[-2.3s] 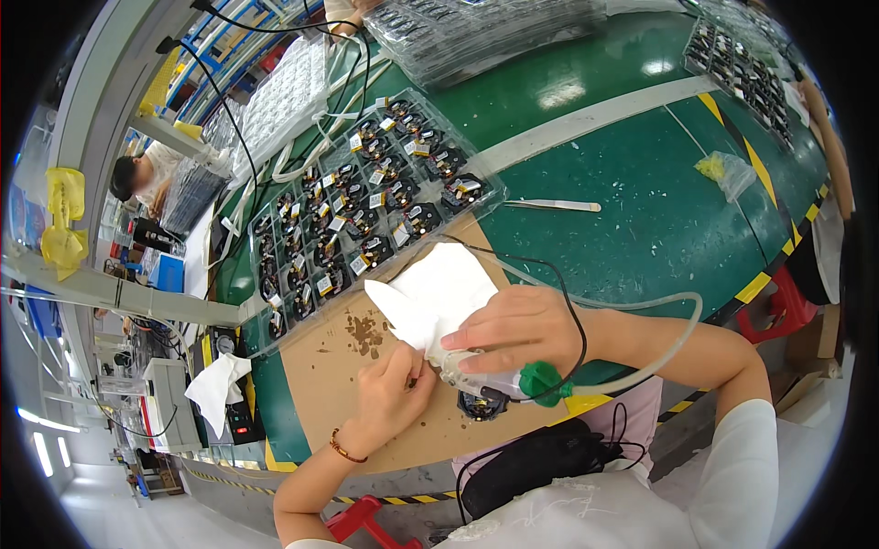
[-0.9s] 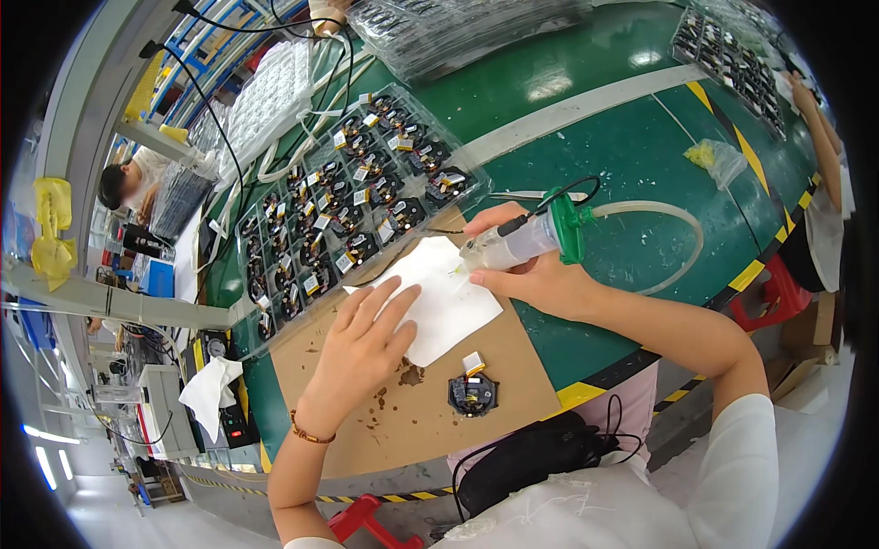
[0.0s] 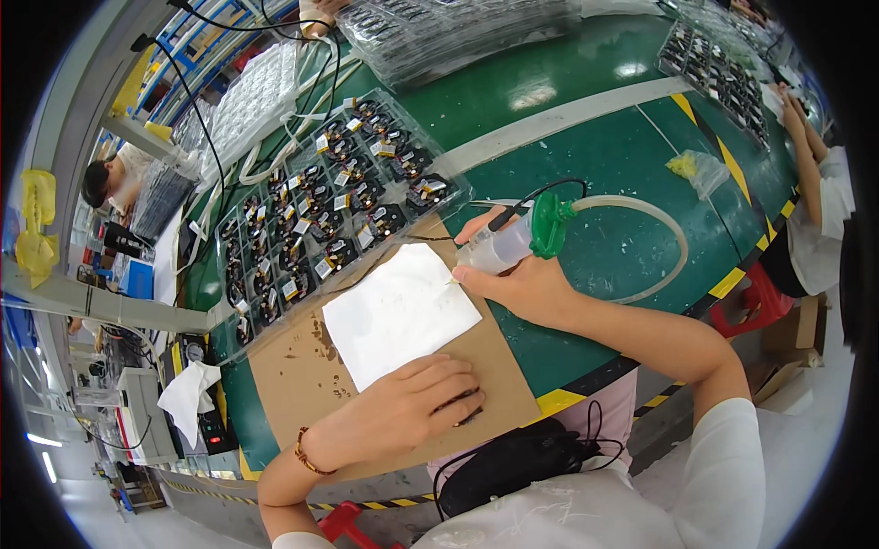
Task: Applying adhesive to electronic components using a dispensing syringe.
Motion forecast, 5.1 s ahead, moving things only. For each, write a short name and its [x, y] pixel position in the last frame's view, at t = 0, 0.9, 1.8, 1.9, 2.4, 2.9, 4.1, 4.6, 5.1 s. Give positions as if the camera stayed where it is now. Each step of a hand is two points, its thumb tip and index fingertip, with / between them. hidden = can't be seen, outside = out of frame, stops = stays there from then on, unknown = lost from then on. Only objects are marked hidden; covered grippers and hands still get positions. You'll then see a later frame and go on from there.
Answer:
clear dispensing syringe with green cap: [508, 243] [515, 255] [522, 268] [521, 267] [529, 275] [531, 336] [516, 413] stops
round black electronic component with battery: [459, 402] [462, 378] [463, 380] [465, 381] [461, 375] [451, 375] stops
left hand: [447, 419]/[478, 396] [459, 406]/[452, 380] [456, 413]/[454, 382] [460, 413]/[453, 383] [456, 408]/[439, 390] [455, 406]/[442, 358] stops
right hand: [458, 278]/[466, 245] [463, 286]/[462, 244] [471, 294]/[461, 253] [470, 292]/[461, 251] [473, 299]/[466, 252] [489, 386]/[501, 304] [468, 431]/[463, 383] stops

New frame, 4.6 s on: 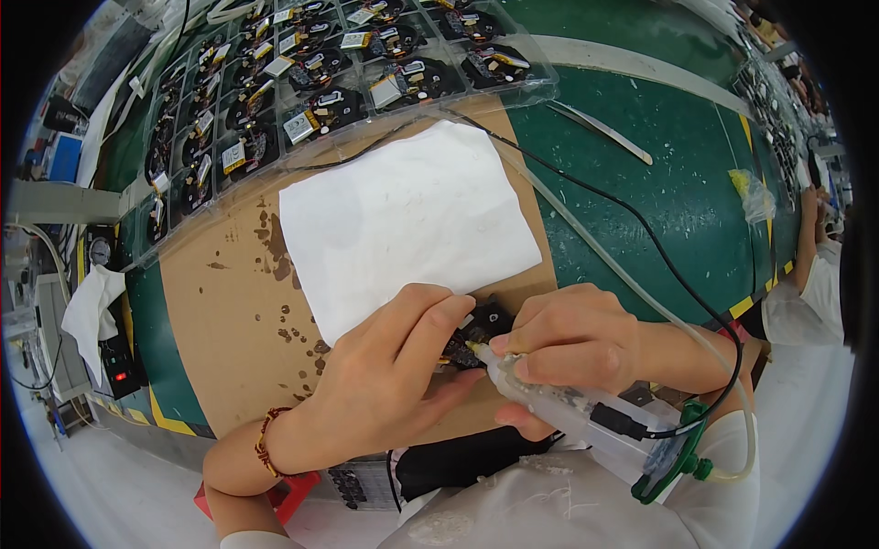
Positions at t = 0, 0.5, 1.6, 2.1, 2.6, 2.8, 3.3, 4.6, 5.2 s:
clear dispensing syringe with green cap: [586, 420] [580, 422] [569, 431] [573, 435] [583, 422] [585, 418] [594, 393] [622, 340] [623, 339]
left hand: [463, 372]/[467, 307] [462, 369]/[469, 302] [441, 369]/[461, 297] unknown
right hand: [494, 419]/[524, 365] [493, 420]/[524, 372] [492, 423]/[517, 399] [491, 429]/[520, 397] [494, 420]/[525, 378] [495, 419]/[527, 373] [497, 406]/[528, 342] [511, 364]/[549, 295] [512, 366]/[550, 290]

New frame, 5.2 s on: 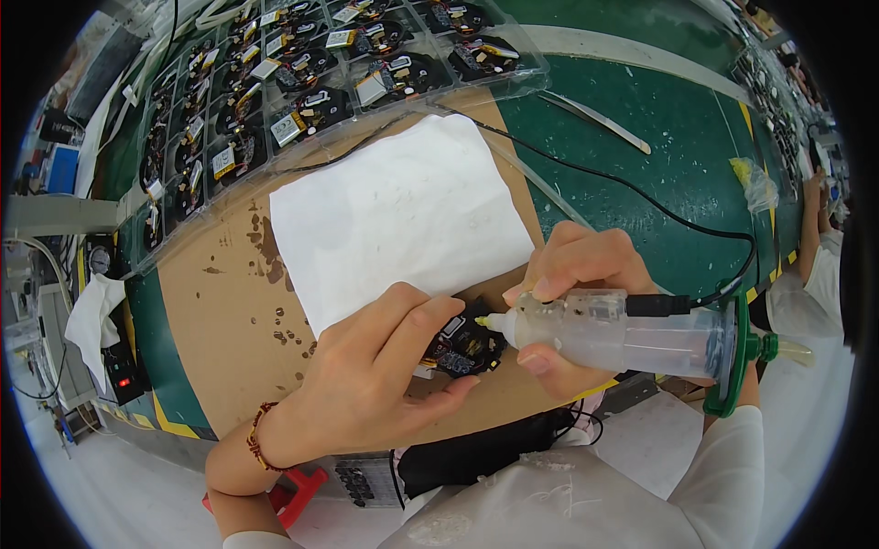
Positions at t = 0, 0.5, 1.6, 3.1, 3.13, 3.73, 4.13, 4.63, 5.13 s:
right hand: [507, 364]/[543, 287] [506, 362]/[539, 288] [504, 364]/[537, 287] [494, 377]/[522, 290] [494, 376]/[522, 290] [504, 370]/[535, 280] [505, 366]/[541, 278] [509, 359]/[549, 279] [511, 371]/[544, 286]

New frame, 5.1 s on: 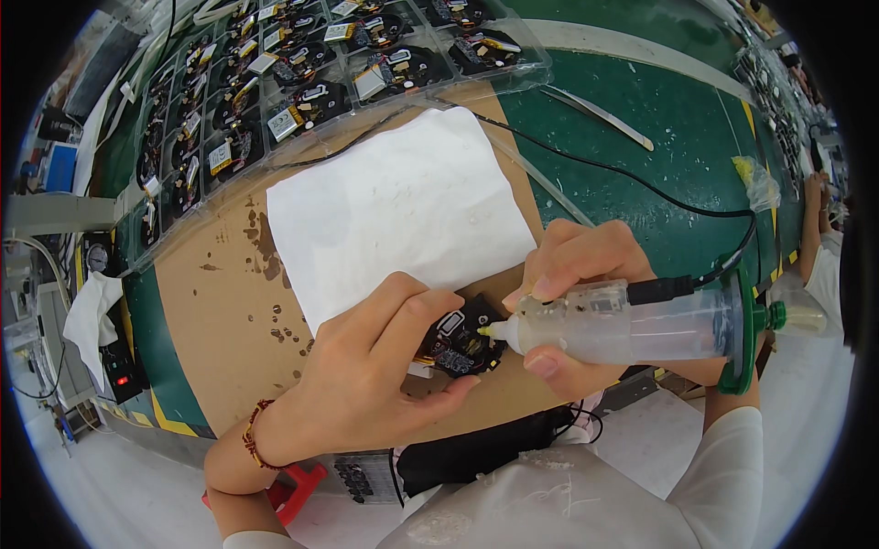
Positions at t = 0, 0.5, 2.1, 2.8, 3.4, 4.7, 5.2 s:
clear dispensing syringe with green cap: [626, 327] [644, 264] [597, 402] [589, 406] [590, 408] [589, 418] [593, 412]
round black electronic component with battery: [463, 338] [454, 335] [441, 336] stops
left hand: [462, 374]/[455, 304] [451, 373]/[446, 304] [435, 347]/[447, 307] [435, 347]/[447, 309] [447, 345]/[448, 309] stops
right hand: [512, 369]/[546, 283] [539, 289]/[577, 206] [498, 429]/[524, 369] [491, 426]/[513, 373] [492, 430]/[517, 372] [497, 432]/[517, 382] [498, 427]/[520, 375]

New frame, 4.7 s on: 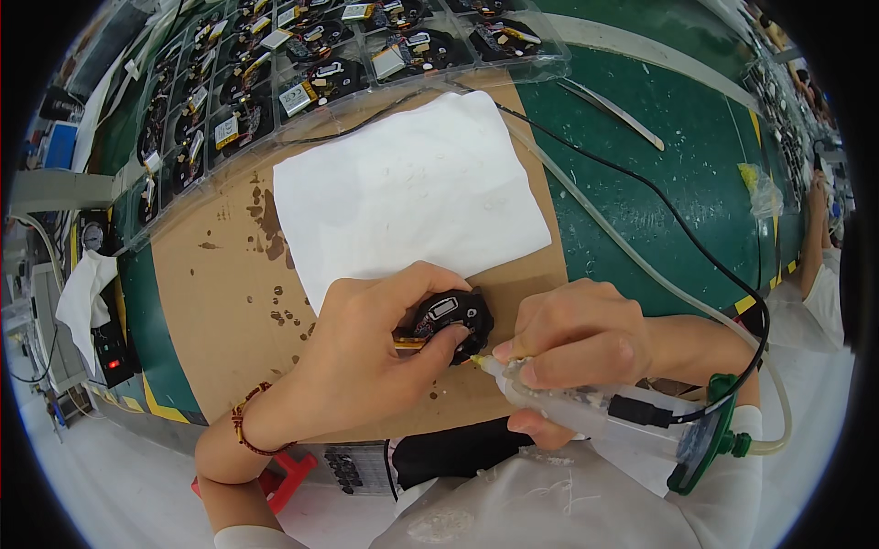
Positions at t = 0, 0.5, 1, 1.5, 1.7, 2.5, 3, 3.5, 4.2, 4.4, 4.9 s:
clear dispensing syringe with green cap: [600, 410] [605, 404] [606, 399] [608, 395] [608, 393] [608, 394] [610, 391] [612, 391] [609, 393] [610, 391] [647, 380]
right hand: [504, 424]/[530, 371] [506, 419]/[534, 364] [506, 421]/[538, 359] [505, 418]/[540, 352] [504, 417]/[538, 352] [503, 420]/[534, 355] [504, 417]/[538, 351] [504, 416]/[537, 349] [505, 421]/[534, 356] [505, 421]/[534, 358] [559, 442]/[601, 360]

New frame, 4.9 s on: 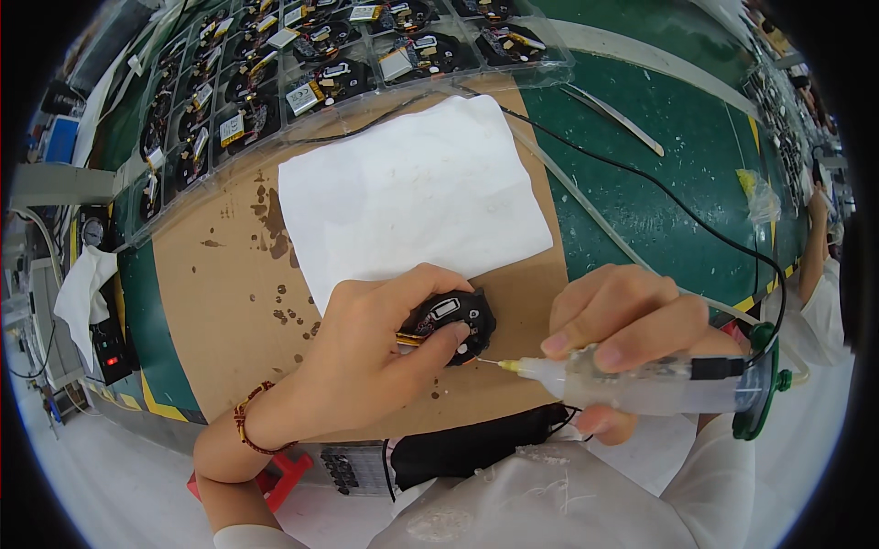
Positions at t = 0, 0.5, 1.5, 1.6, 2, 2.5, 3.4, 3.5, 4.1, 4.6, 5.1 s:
clear dispensing syringe with green cap: [648, 383] [672, 270] [662, 258] [661, 258] [659, 259] [654, 251] [646, 395] [643, 395] [630, 414] [632, 416] [637, 408]
round black electronic component with battery: [455, 325] [466, 332] [412, 264] [415, 266] [413, 271] [436, 300] [453, 326] stops
left hand: [456, 334]/[460, 302] [465, 348]/[475, 287] [453, 316]/[419, 199] [455, 317]/[422, 204] [461, 317]/[425, 221] [470, 342]/[445, 250] [480, 363]/[464, 296] [480, 362]/[463, 295] [467, 365]/[462, 291] stops
right hand: [561, 443]/[604, 363] [573, 276]/[633, 195] [568, 259]/[612, 185] [567, 260]/[613, 185] [563, 266]/[608, 190] [551, 258]/[588, 194] [543, 425]/[592, 354] [541, 424]/[587, 355] [533, 429]/[577, 375] [536, 427]/[582, 378] [539, 422]/[587, 368]

